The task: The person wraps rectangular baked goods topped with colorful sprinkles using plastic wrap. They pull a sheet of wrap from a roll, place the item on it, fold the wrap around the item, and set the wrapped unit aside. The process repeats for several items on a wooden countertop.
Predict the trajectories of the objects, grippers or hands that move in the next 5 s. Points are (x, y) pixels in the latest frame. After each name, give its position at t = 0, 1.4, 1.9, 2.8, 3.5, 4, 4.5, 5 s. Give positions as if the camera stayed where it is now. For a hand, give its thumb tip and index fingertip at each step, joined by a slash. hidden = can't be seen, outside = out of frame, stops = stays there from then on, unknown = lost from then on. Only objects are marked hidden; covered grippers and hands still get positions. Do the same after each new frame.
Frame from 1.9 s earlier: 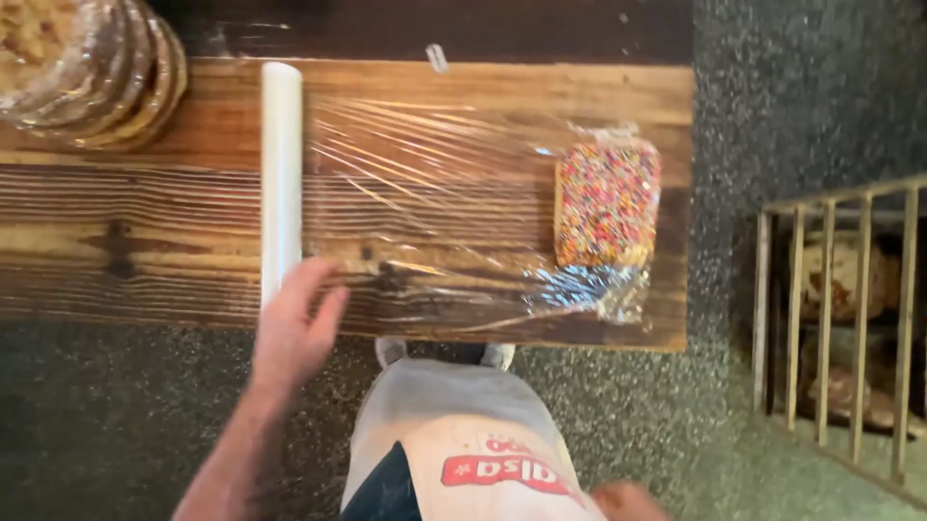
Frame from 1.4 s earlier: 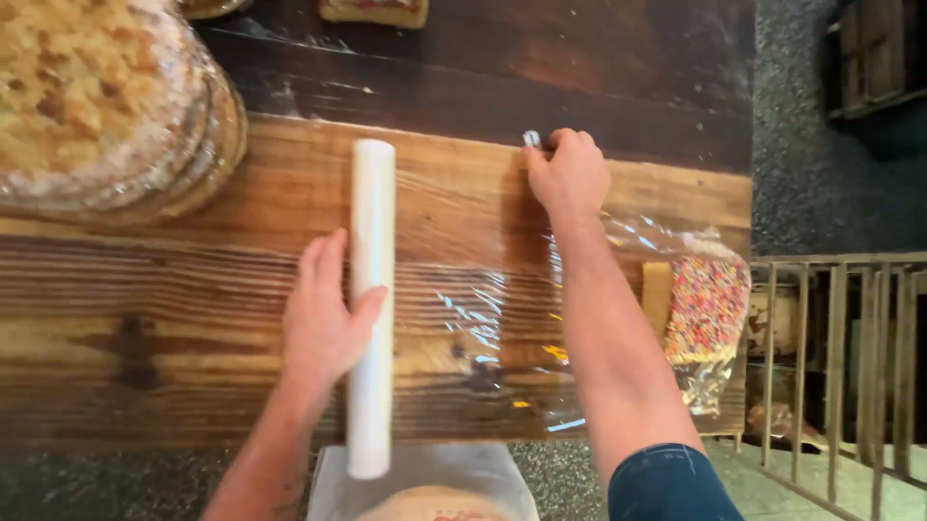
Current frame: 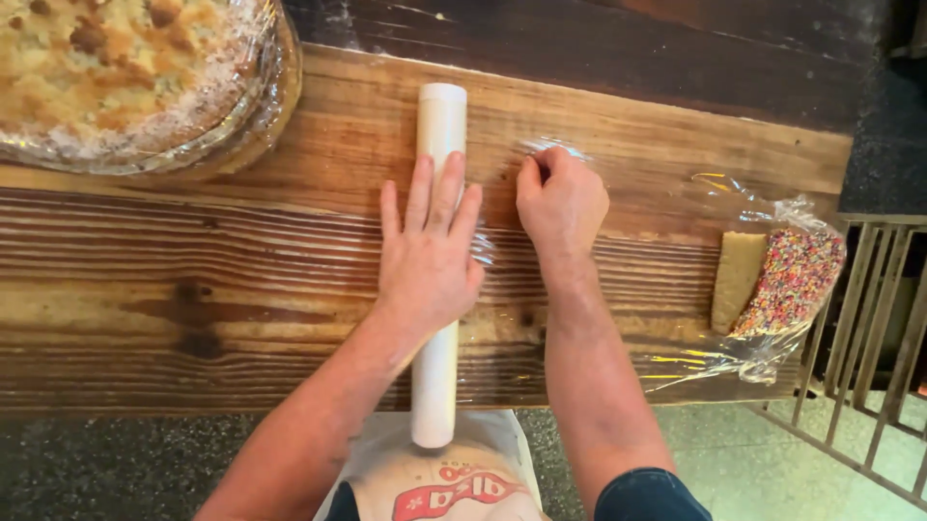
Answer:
white roll of plastic wrap: (437, 265) (452, 251) (454, 256) (427, 258) (387, 239) (376, 247) stops
clear sheet of plastic wrap: (637, 275) (637, 275) (637, 275) (635, 256) (640, 264) (649, 270) (653, 266) (640, 272)
left hand: (466, 259)/(477, 187) (488, 271)/(439, 193) (474, 280)/(436, 198) (452, 276)/(416, 195) (408, 265)/(381, 184) (485, 262)/(515, 214) (530, 195)/(548, 161) (487, 166)/(530, 135)
right hand: (527, 163)/(536, 164) (577, 122)/(577, 104) (519, 173)/(544, 151) (513, 175)/(524, 172) (515, 174)/(523, 173) (536, 172)/(540, 182) (563, 253)/(543, 229) (472, 449)/(463, 418)

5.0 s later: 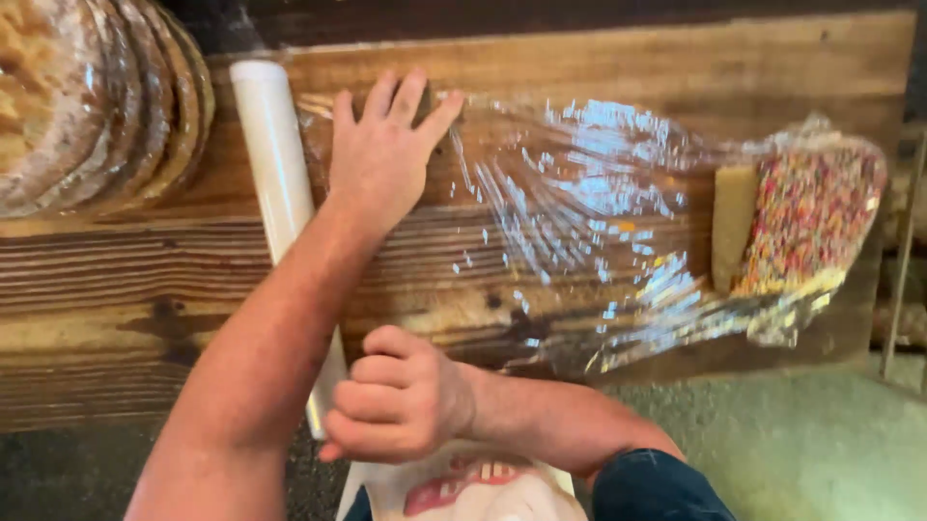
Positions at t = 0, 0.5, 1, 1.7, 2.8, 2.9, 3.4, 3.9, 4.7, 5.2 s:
sprinkle-topped cake square: (800, 220) (800, 220) (800, 220) (800, 220) (816, 222) (816, 241) (792, 335) (762, 330) (817, 340) (832, 329)
clear sheet of plastic wrap: (616, 232) (575, 230) (653, 273) (838, 241) (843, 202) (835, 222) (774, 314) (756, 310) (804, 319) (818, 313)
left hand: (415, 141)/(454, 97) (392, 142)/(446, 54) (547, 239)/(559, 239) outside/(924, 66) (782, 242)/(734, 192) (788, 268)/(740, 211) (738, 423)/(705, 392) (711, 392)/(713, 393) (820, 319)/(738, 283) (819, 264)/(814, 260)
right hand: (322, 454)/(340, 419) (419, 417)/(467, 365) (587, 396)/(600, 397) (904, 364)/(908, 358) outside/(895, 197) outside/(895, 222) outside/(873, 329) (834, 408)/(854, 372) (919, 300)/(872, 274) (866, 274)/(852, 271)

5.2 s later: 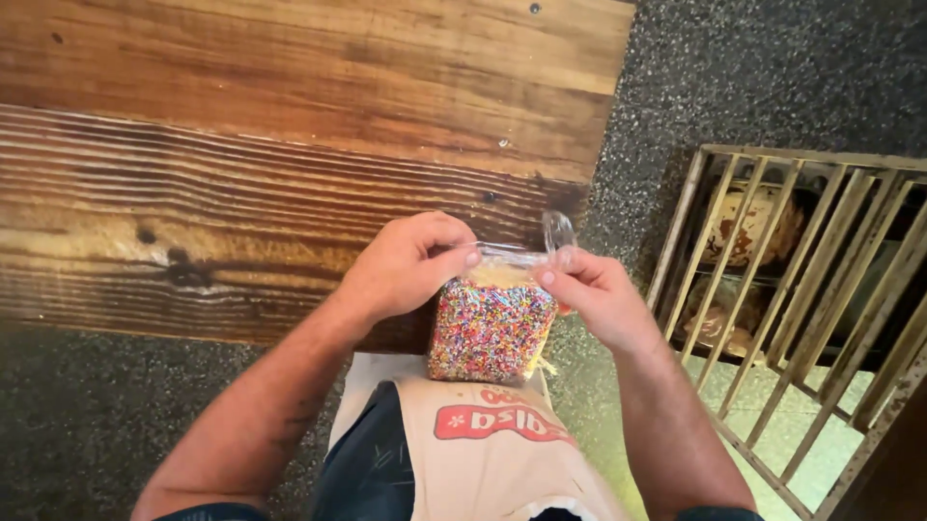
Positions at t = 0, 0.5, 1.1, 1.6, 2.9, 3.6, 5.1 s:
sprinkle-topped cake square: (492, 326) (494, 320) (494, 337) (496, 350) (488, 340) (483, 327) (461, 298)
clear sheet of plastic wrap: (497, 308) (496, 302) (497, 322) (495, 338) (487, 340) (484, 327) (469, 289)
left hand: (476, 258)/(479, 253) (465, 220)/(448, 196) (480, 325)/(468, 281) (489, 291)/(488, 298) (456, 385)/(460, 285) (441, 381)/(433, 238) (423, 332)/(444, 240)
right hand: (541, 278)/(537, 272) (557, 235)/(577, 226) (539, 308)/(531, 294) (530, 289)/(530, 297) (574, 334)/(501, 293) (454, 252)/(443, 250) (618, 311)/(573, 276)

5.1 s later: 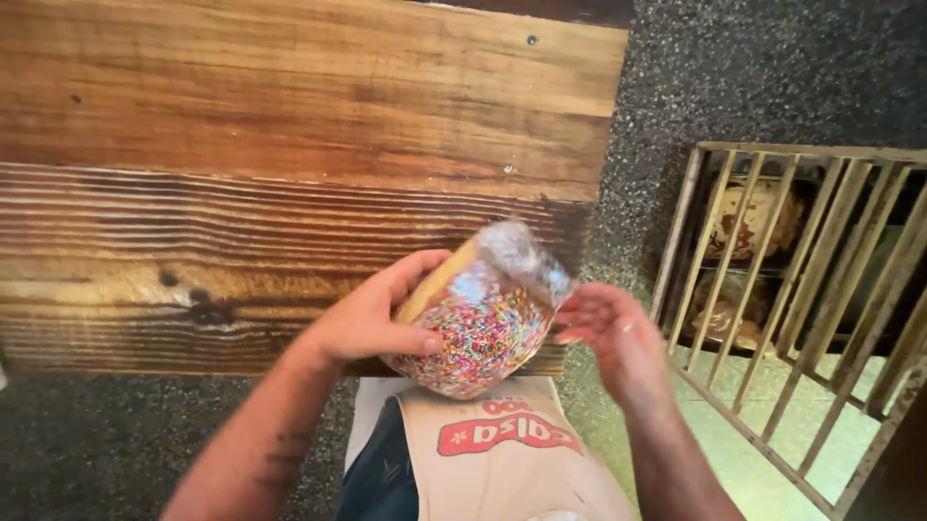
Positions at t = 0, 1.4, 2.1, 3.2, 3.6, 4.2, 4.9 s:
sprinkle-topped cake square: (475, 314) (490, 344) (437, 249) outside stops
clear sheet of plastic wrap: (482, 305) (490, 344) (437, 249) outside stops
left hand: (442, 352)/(455, 259) (472, 395)/(460, 299) (286, 237)/(363, 196) outside outside outside outside
right hand: (630, 319)/(582, 285) (532, 340)/(521, 285) (478, 246)/(461, 207) outside outside outside outside

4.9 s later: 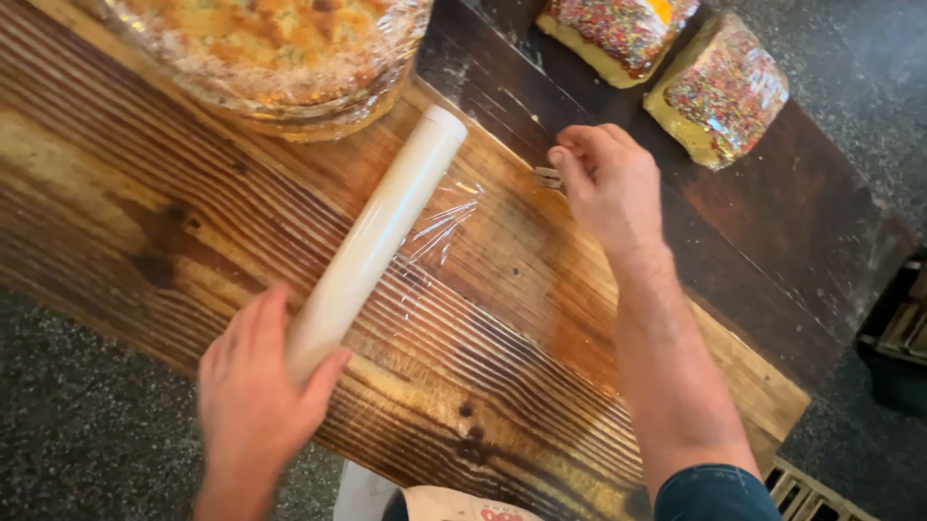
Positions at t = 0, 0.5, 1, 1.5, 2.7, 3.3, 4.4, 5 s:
white roll of plastic wrap: (348, 282) (363, 266) (341, 281) (415, 312) (739, 509) outside (466, 347) (468, 359)
left hand: (350, 352)/(286, 286) (274, 456)/(181, 415) (225, 470)/(201, 428) (451, 502)/(456, 497) outside/(774, 495) outside (438, 365)/(421, 301) (449, 363)/(442, 309)
right hand: (557, 150)/(558, 144) (465, 146)/(462, 90) (454, 204)/(452, 140) (578, 274)/(572, 265) (844, 461)/(847, 448) (838, 470)/(843, 443) (839, 482)/(827, 433) outside/(711, 465)

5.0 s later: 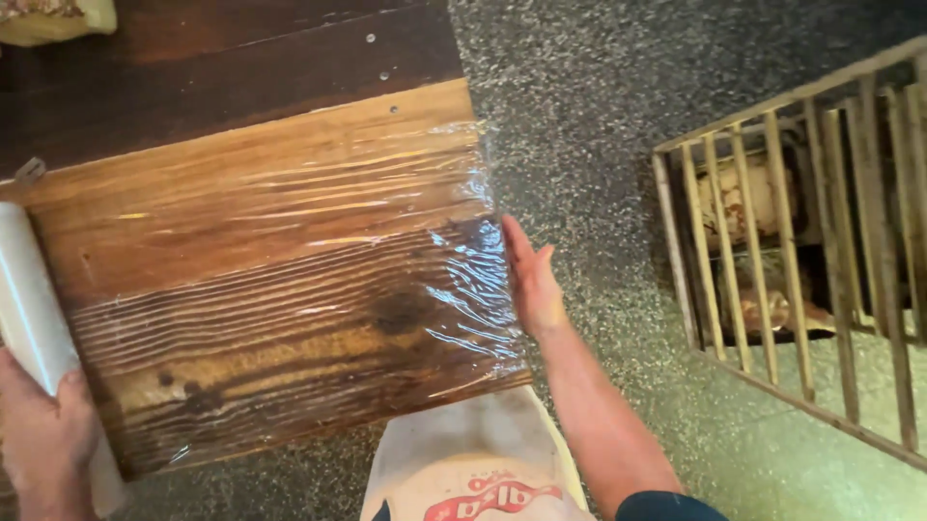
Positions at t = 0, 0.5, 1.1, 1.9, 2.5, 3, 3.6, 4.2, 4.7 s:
white roll of plastic wrap: (51, 362) hidden hidden hidden hidden (78, 346) stops
sprinkle-topped cake square: hidden outside outside outside outside (459, 361) (392, 284) (400, 275) (408, 277)
right hand: (559, 251)/(513, 219) (722, 348)/(699, 340) outside outside outside (582, 289)/(516, 295) (508, 219)/(448, 230) (514, 211)/(457, 226) (616, 351)/(622, 347)

